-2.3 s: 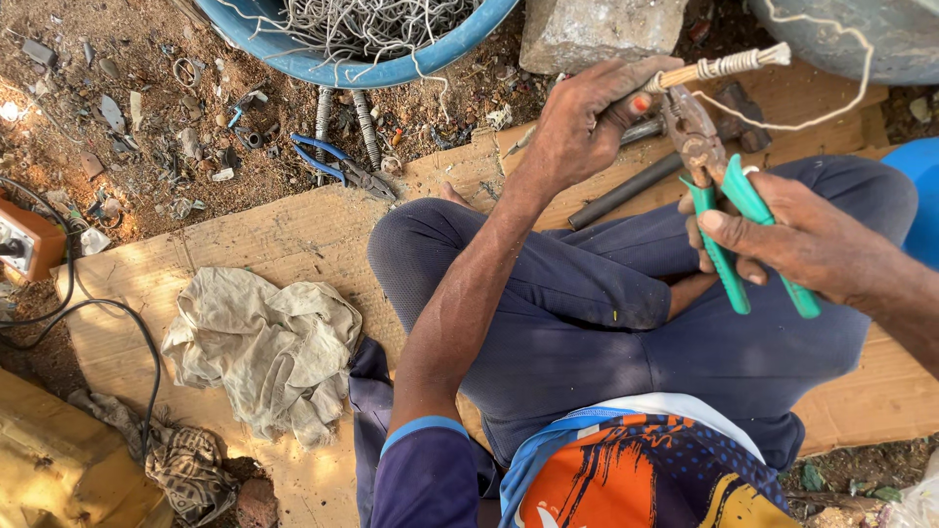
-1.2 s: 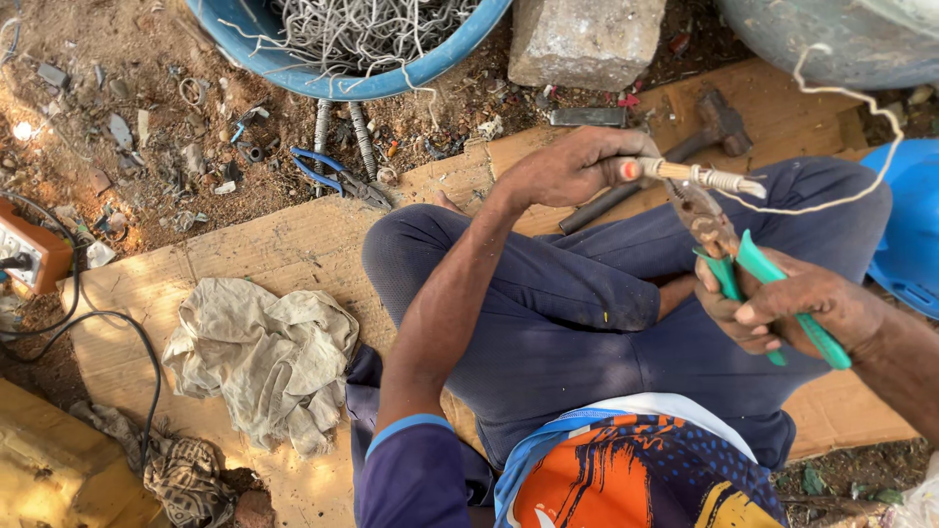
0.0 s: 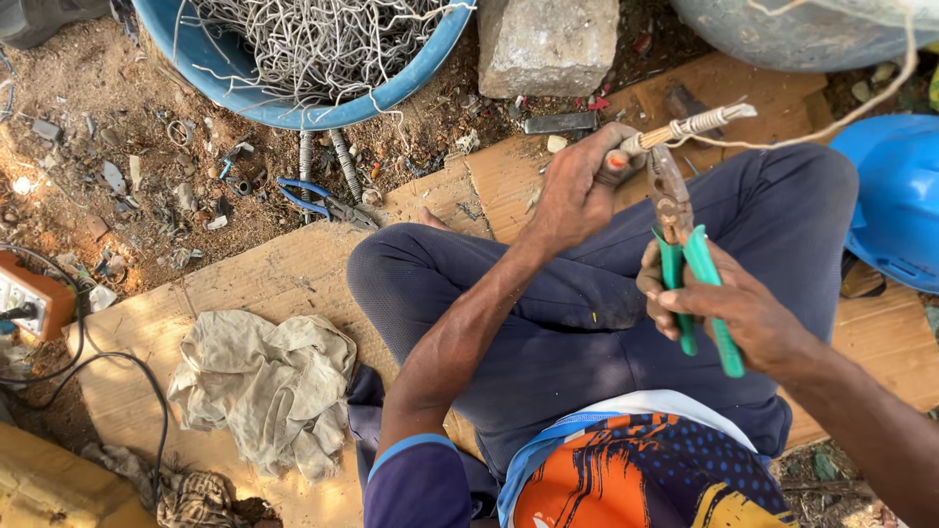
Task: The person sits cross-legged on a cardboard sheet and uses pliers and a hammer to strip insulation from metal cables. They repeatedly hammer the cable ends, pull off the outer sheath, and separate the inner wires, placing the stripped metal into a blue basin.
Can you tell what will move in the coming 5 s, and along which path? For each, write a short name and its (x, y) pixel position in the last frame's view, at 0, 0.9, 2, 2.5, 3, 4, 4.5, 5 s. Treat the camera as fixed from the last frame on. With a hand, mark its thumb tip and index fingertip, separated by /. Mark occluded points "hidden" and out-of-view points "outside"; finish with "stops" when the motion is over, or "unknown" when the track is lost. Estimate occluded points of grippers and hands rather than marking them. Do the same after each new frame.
green-handled pliers: (681, 242) (728, 247) (844, 147) (756, 16) (877, 136) (746, 135) (728, 166) (714, 193)
cable wrapped in coiled wire: (634, 147) (601, 157) (598, 122) (639, 188) (609, 123) (526, 199) (495, 212) (490, 216)
left hand: (625, 159)/(641, 151) (590, 115)/(629, 135) (599, 131)/(622, 129) (608, 169)/(634, 220) (596, 125)/(606, 154) (586, 188)/(587, 193) (548, 226)/(565, 184) (544, 223)/(564, 194)
right hand: (666, 296)/(648, 258) (713, 304)/(675, 259) (789, 126)/(795, 116) (734, 25)/(726, 39) (852, 132)/(820, 118) (779, 86)/(736, 43) (761, 139)/(759, 95) (736, 177)/(748, 124)

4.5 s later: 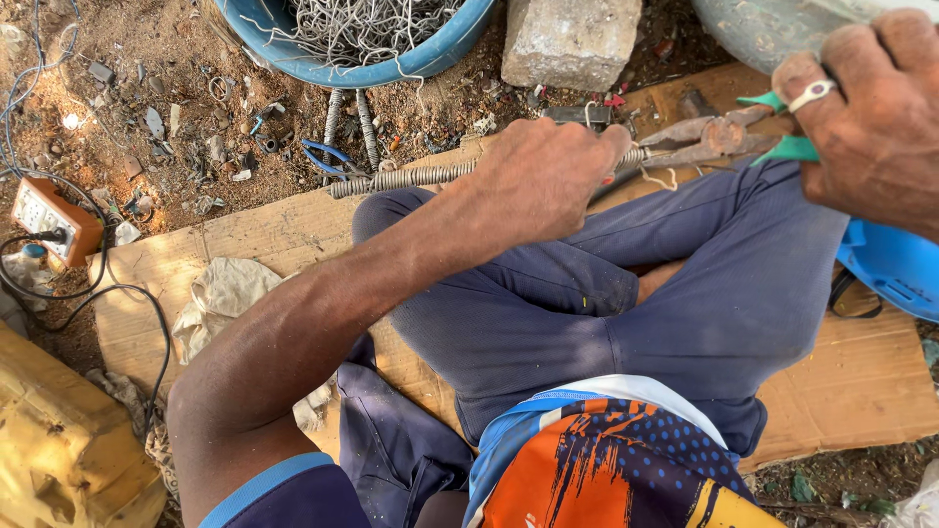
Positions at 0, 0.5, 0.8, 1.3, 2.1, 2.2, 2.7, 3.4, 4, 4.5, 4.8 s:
green-handled pliers: (763, 132) (745, 163) (737, 176) (723, 264) (667, 221) (611, 190) (580, 170) (535, 140) stops
cable wrapped in coiled wire: (528, 166) (523, 171) (533, 151) (577, 153) (553, 7) (545, 18) (598, 55) (651, 91) (652, 103) (680, 88) (671, 123)
left hand: (578, 184)/(599, 146) (575, 183)/(598, 157) (602, 167)/(596, 153) (623, 197)/(621, 198) (560, 28)/outside (560, 20)/outside (589, 52)/(627, 65) (650, 101)/(654, 108) (645, 113)/(672, 122) (691, 96)/(679, 73) (669, 124)/(690, 146)
right hand: (798, 118)/(801, 69) (769, 155)/(787, 101) (754, 189)/(762, 134) (738, 294)/(718, 298) (660, 248)/(649, 241) (593, 207)/(598, 214) (648, 39)/(644, 17) (680, 93)/(681, 91) (706, 98)/(703, 101) (670, 128)/(665, 146) (740, 113)/(729, 125)

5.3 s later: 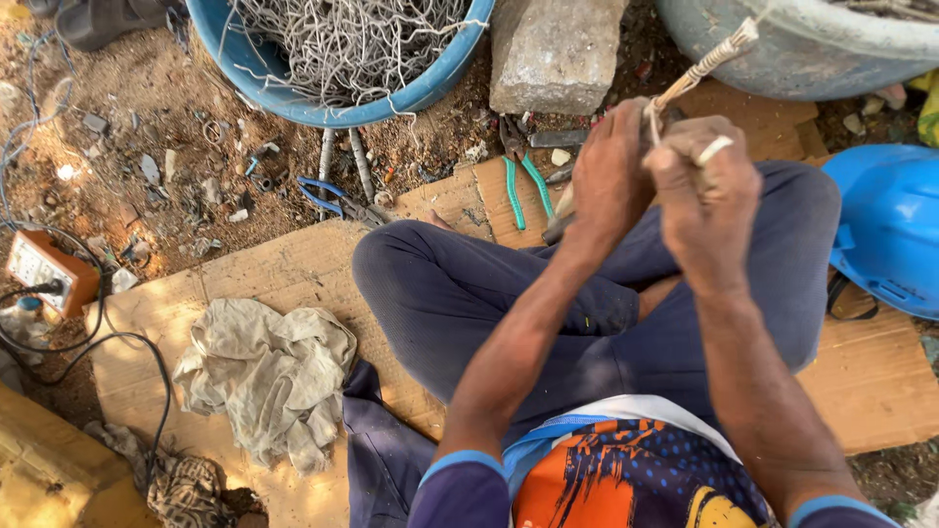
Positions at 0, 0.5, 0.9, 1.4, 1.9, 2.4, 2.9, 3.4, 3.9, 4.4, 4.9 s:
cable wrapped in coiled wire: (646, 120) (671, 109) (657, 137) (656, 119) (682, 95) (650, 148) (640, 187) (678, 168) (653, 102) (609, 100) (629, 119)
left hand: (662, 126)/(652, 109) (666, 129)/(670, 109) (651, 126)/(683, 131) (667, 122)/(679, 113) (670, 113)/(667, 92) (651, 118)/(672, 130) (641, 158)/(665, 155) (680, 178)/(714, 138) (670, 69)/(622, 25) (579, 35)/(610, 35) (618, 80)/(642, 43)
right hand: (660, 146)/(662, 165) (652, 143)/(659, 156) (763, 130)/(753, 138) (709, 154)/(706, 164) (635, 203)/(641, 207) (819, 163)/(804, 175) (817, 209)/(809, 215) (844, 196)/(852, 134) (650, 170)/(655, 154) (620, 170)/(603, 198) (637, 191)/(616, 203)

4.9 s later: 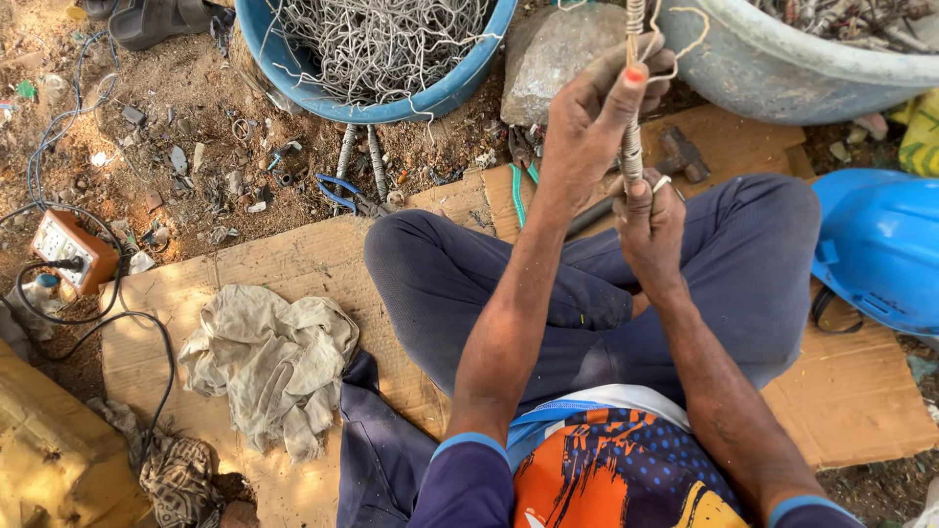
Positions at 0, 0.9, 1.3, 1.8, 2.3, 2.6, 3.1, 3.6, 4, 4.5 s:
cable wrapped in coiled wire: (632, 117) (632, 152) (648, 169) (657, 143) (663, 149) (641, 157) (642, 203) (667, 179) (652, 179) (635, 138)
left hand: (624, 77)/(646, 51) (632, 115)/(662, 96) (639, 118)/(686, 115) (634, 136)/(652, 116) (645, 86)/(662, 79) (662, 117)/(672, 88) (636, 161)/(713, 104) (635, 123)/(640, 109) (682, 107)/(707, 112) (710, 129)/(721, 77)
right hand: (637, 184)/(617, 199) (641, 203)/(641, 217) (652, 211)/(634, 223) (663, 215)/(643, 239) (669, 229)/(640, 244) (650, 222)/(633, 229) (653, 244)/(625, 261) (665, 227)/(641, 245) (667, 250)/(638, 269) (636, 211)/(642, 212)

